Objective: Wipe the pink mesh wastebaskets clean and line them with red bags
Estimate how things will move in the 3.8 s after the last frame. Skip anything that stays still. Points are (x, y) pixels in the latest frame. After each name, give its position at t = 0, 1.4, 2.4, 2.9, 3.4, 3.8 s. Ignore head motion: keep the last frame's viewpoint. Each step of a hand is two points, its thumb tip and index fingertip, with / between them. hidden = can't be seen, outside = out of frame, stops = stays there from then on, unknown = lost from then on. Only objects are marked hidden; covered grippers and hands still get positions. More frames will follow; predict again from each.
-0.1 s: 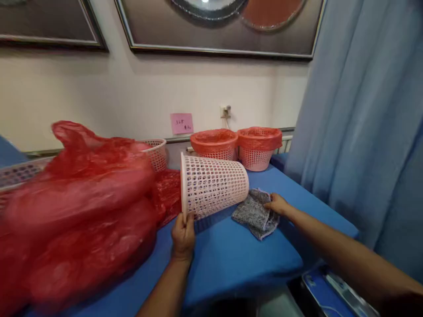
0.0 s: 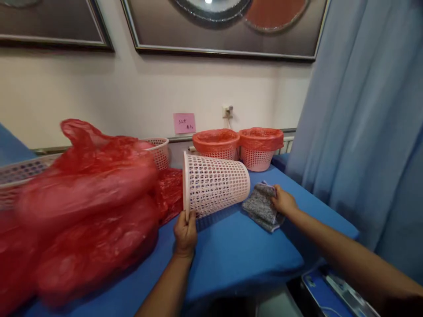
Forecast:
gray cleaning cloth: (254, 213) (215, 198) (221, 192) (253, 180) (238, 181) (237, 181)
left hand: (194, 211)/(193, 222) (210, 224)/(212, 216) (210, 221)/(210, 220) (214, 219)/(214, 216) (217, 222)/(220, 215) (220, 223)/(223, 216)

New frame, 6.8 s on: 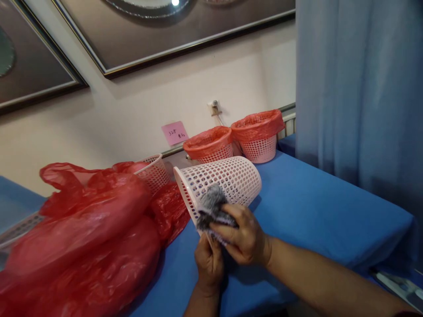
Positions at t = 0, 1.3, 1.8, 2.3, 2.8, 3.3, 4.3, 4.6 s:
pink mesh wastebasket: hidden (215, 190) (213, 191) (210, 192) (206, 193) (213, 189) (207, 195) (210, 187)
gray cleaning cloth: (215, 213) (237, 181) (259, 174) (237, 182) (238, 178) (232, 184) (240, 184) (187, 210)
right hand: (228, 234)/(213, 220) (244, 201)/(239, 183) (256, 183)/(255, 170) (245, 200)/(238, 183) (244, 197)/(236, 181) (241, 206)/(232, 190) (240, 203)/(236, 180) (210, 224)/(192, 217)

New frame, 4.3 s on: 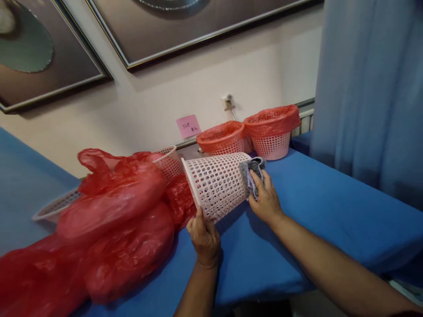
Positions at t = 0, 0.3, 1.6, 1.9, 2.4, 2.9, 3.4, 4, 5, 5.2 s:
gray cleaning cloth: (251, 176) (201, 196) (228, 179) (229, 178) (234, 171) (217, 195) (229, 180) (254, 166) (223, 193) (217, 200)
right hand: (250, 195)/(248, 172) (221, 211)/(206, 202) (237, 199)/(229, 183) (239, 194)/(230, 181) (240, 193)/(233, 175) (232, 210)/(219, 200) (237, 201)/(229, 182) (255, 178)/(252, 164) (234, 220)/(220, 206) (234, 216)/(220, 205)

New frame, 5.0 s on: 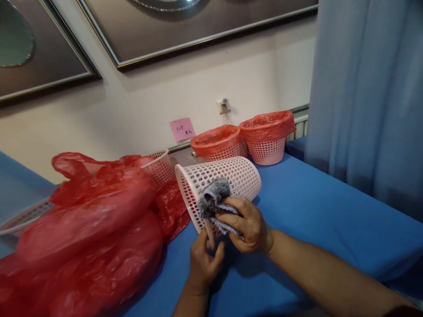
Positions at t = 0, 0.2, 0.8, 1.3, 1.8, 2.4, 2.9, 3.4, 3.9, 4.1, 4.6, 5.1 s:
pink mesh wastebasket: (217, 188) (214, 189) (205, 194) (208, 193) (207, 192) (221, 188) (229, 177) (224, 178) stops
gray cleaning cloth: (217, 204) (211, 212) (241, 173) (253, 171) (220, 193) (222, 199) (224, 186) (220, 198) (263, 166) (222, 191) (269, 166) (248, 170)
right hand: (229, 235)/(214, 221) (229, 230)/(214, 218) (241, 193)/(239, 174) (253, 185)/(250, 170) (233, 214)/(223, 197) (231, 223)/(219, 204) (236, 204)/(225, 188) (229, 218)/(219, 197) (261, 177)/(261, 164) (234, 210)/(224, 193) (265, 173)/(269, 161) (252, 187)/(249, 169)

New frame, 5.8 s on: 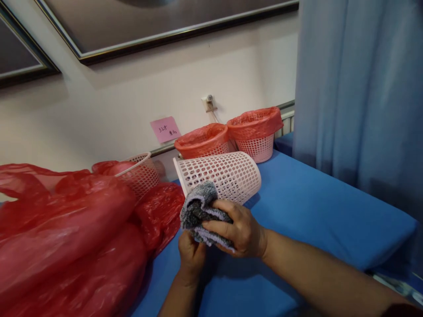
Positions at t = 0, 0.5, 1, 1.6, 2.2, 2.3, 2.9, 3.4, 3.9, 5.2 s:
pink mesh wastebasket: (217, 182) (212, 187) (212, 185) (213, 183) (208, 187) (209, 187) (214, 185) (215, 185) (206, 188) (205, 188)
gray cleaning cloth: (202, 212) (254, 162) (209, 201) (211, 198) (226, 178) (229, 176) (260, 167) (207, 204) (228, 172) (251, 169)
left hand: (206, 234)/(206, 228) (206, 224)/(205, 213) unknown
right hand: (212, 242)/(202, 227) (251, 173)/(253, 157) (220, 223)/(209, 206) (226, 211)/(216, 194) unknown

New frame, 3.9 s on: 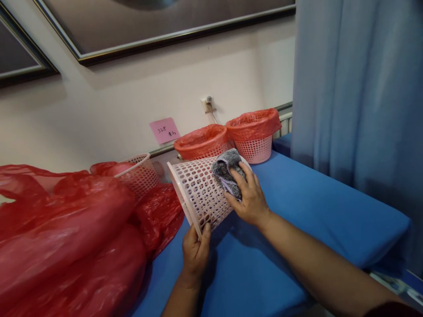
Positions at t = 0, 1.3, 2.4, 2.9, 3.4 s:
gray cleaning cloth: (229, 173) (251, 170) (256, 166) (252, 162) (211, 192)
left hand: (209, 225)/(210, 215) (213, 227)/(216, 218) (219, 229)/(224, 219) (224, 231)/(230, 216) unknown
right hand: (227, 193)/(231, 168) (251, 174)/(254, 162) (255, 177)/(251, 163) (249, 180)/(241, 166) (229, 218)/(213, 210)

